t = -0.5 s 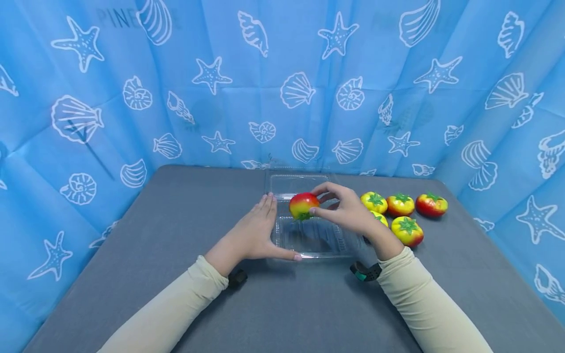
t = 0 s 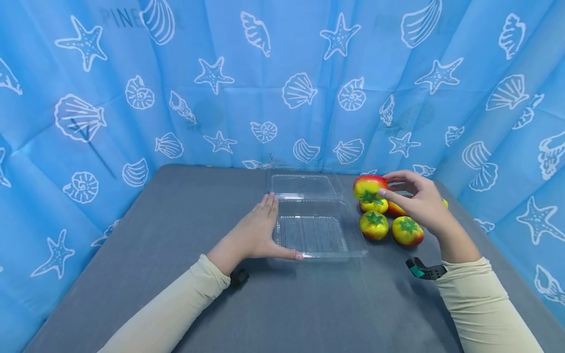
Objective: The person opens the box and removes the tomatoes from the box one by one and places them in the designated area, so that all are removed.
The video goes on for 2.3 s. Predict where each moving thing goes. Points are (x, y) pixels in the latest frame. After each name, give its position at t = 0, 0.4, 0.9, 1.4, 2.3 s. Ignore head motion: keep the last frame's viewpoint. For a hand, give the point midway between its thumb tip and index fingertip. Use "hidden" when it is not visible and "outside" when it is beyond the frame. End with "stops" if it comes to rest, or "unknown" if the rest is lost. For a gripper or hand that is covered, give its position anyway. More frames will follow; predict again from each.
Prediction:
red and yellow tomato: (370, 188) (425, 202) (440, 219) (434, 227) (439, 229)
right hand: (388, 186) (444, 199) (461, 215) (454, 223) (461, 219)

